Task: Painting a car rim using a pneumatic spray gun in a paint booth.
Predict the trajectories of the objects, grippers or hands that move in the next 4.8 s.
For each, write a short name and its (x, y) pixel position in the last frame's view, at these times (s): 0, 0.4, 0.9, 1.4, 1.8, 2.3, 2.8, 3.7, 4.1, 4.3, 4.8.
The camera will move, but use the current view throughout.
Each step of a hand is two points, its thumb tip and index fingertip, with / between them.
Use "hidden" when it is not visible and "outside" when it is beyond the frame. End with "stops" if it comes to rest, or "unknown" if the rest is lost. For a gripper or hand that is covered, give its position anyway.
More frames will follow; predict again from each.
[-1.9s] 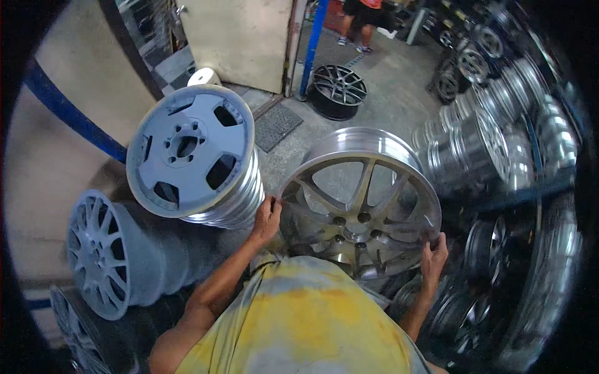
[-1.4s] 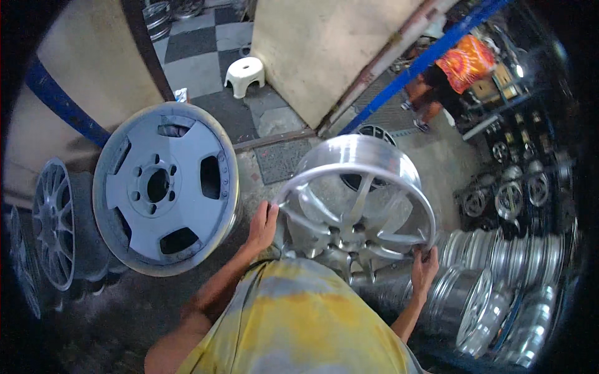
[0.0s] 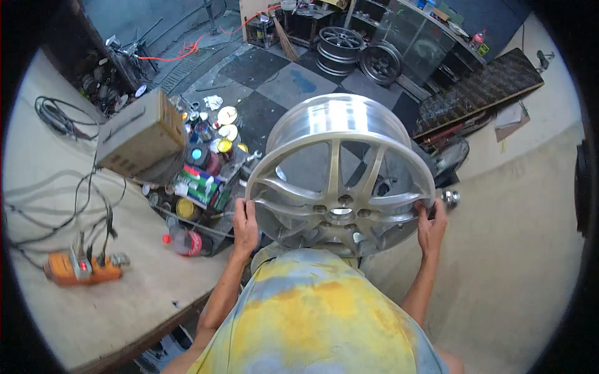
silver split-spoke car rim: (340, 192) (341, 91) (303, 37) (261, 3) outside outside stops
left hand: (249, 202)/(252, 207) (274, 117)/(274, 124) (260, 70)/(261, 77) (227, 26)/(228, 31) (206, 22)/(208, 26) (181, 16)/(183, 20) (177, 5)/(178, 8) outside/(179, 0) (162, 24)/(162, 27) (140, 48)/(140, 50) (118, 89)/(113, 93)
right hand: (420, 203)/(426, 208) (403, 94)/(409, 95) (348, 27)/(353, 26) outside outside outside outside outside (236, 4)/(237, 7) (225, 21)/(230, 23) (207, 27)/(212, 25)

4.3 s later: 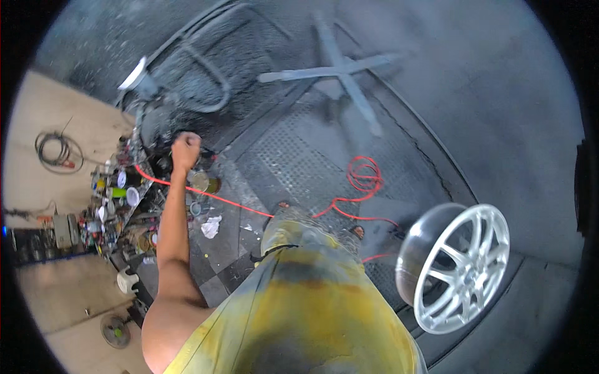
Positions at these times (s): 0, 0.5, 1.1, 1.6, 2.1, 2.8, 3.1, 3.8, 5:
pneumatic spray gun with paint cup and paper strainer: (146, 99) (146, 99) (150, 98) (365, 160) (478, 315) (465, 324) (476, 308) (486, 298) (437, 346)
left hand: (196, 137)/(196, 137) (149, 120)/(143, 116) (158, 117)/(157, 115) (332, 175)/(329, 171) (436, 324)/(446, 314) (468, 259)/(470, 257) (468, 257)/(471, 258) (476, 262)/(479, 257) (473, 243)/(472, 231)
right hand: (365, 283)/(360, 286) (331, 260)/(335, 268) (252, 176)/(261, 172) (324, 174)/(368, 159) (469, 310)/(483, 309) (441, 319)/(441, 318) (446, 302)/(450, 303) (470, 298)/(472, 299) (412, 334)/(415, 334)

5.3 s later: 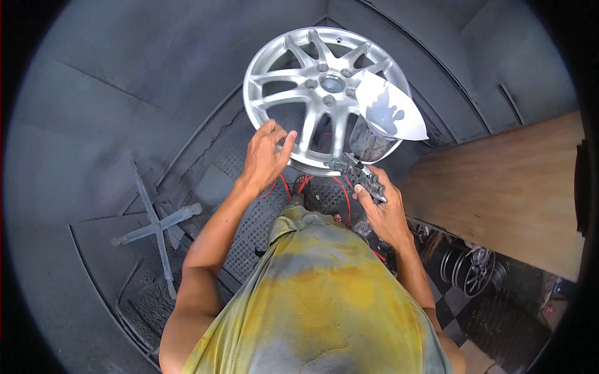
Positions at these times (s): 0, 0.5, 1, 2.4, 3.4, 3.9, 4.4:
silver split-spoke car rim: (329, 93) (338, 94) (350, 99) (318, 104) (334, 85) (328, 88) (326, 88)
pneumatic spray gun with paint cup and paper strainer: (358, 174) (350, 170) (351, 170) (385, 161) (381, 82) (371, 75) (349, 65)
left hand: (291, 137)/(284, 140) (311, 150)/(309, 166) (297, 139)/(293, 159) (402, 109)/(404, 90) (293, 93)/(282, 88) (285, 90)/(274, 84) (283, 92)/(268, 85)
right hand: (358, 188)/(362, 171) (354, 186)/(354, 164) (353, 185)/(353, 161) (370, 177)/(388, 163) (374, 89)/(384, 81) (363, 82)/(373, 74) (339, 69)/(348, 61)

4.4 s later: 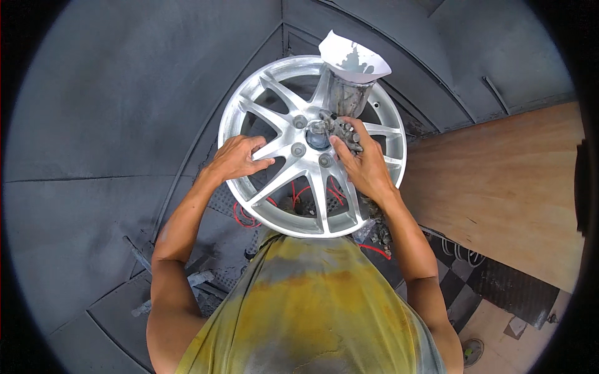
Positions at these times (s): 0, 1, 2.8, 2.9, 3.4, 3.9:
silver split-spoke car rim: (314, 143) (318, 139) (312, 131) stops
pneumatic spray gun with paint cup and paper strainer: (343, 131) (446, 200) (452, 211) (432, 215) (331, 97) (404, 73)
left hand: (273, 163)/(255, 157) (273, 166)/(259, 166) (275, 253)/(288, 264) (270, 251)/(283, 263) (259, 233)/(259, 242) (243, 165)/(251, 166)
right hand: (334, 141)/(341, 124) (444, 212)/(449, 187) (441, 223)/(447, 201) (425, 234)/(430, 209) (318, 118)/(331, 100) (389, 79)/(403, 76)

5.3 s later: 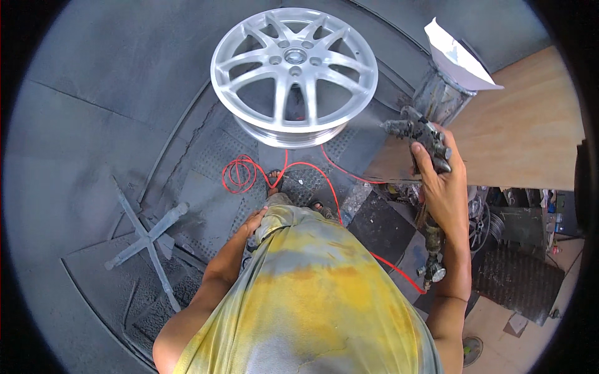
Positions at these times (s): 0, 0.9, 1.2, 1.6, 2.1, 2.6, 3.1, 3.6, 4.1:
pneumatic spray gun with paint cup and paper strainer: (423, 133) (295, 52) (295, 13) (385, 48) (431, 57) (410, 45) (420, 95) (403, 108) (417, 117)
left hand: (268, 205)/(269, 213) (264, 172)/(262, 177) (250, 142)/(262, 149) (237, 130)/(258, 133) (260, 140)/(287, 143) (266, 140)/(291, 141) (273, 137)/(293, 139) (274, 135)/(295, 138) (261, 136)/(281, 140)
right hand: (416, 144)/(424, 129) (286, 73)/(296, 54) (287, 27)/(297, 18) (371, 54)/(383, 45) (420, 64)/(429, 57) (397, 56)/(407, 49) (409, 100)/(410, 96) (392, 116)/(397, 104) (411, 118)/(410, 114)

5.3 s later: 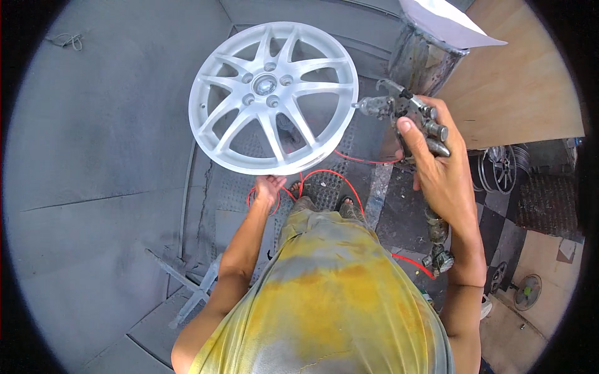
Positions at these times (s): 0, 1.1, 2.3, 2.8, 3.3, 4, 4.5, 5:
silver split-spoke car rim: (271, 94) (267, 96) (260, 108) (256, 114) (241, 115) (203, 109) (201, 95) (183, 86)
pneumatic spray gun with paint cup and paper strainer: (412, 114) (417, 105) (428, 107) (425, 88) (409, 49) (231, 74) (257, 16) (240, 30)
left hand: (261, 166)/(274, 166) (240, 161)/(253, 162) (282, 167)/(299, 165) (275, 170)/(291, 165) (249, 169)/(261, 163) (251, 184)/(271, 182) (223, 150)/(237, 144) (221, 127)/(236, 120)
right hand: (404, 121)/(409, 111) (409, 112)/(412, 108) (427, 116)/(422, 110) (424, 98)/(416, 94) (402, 59)/(402, 64) (227, 85)/(245, 86) (244, 28)/(265, 28) (229, 37)/(245, 36)

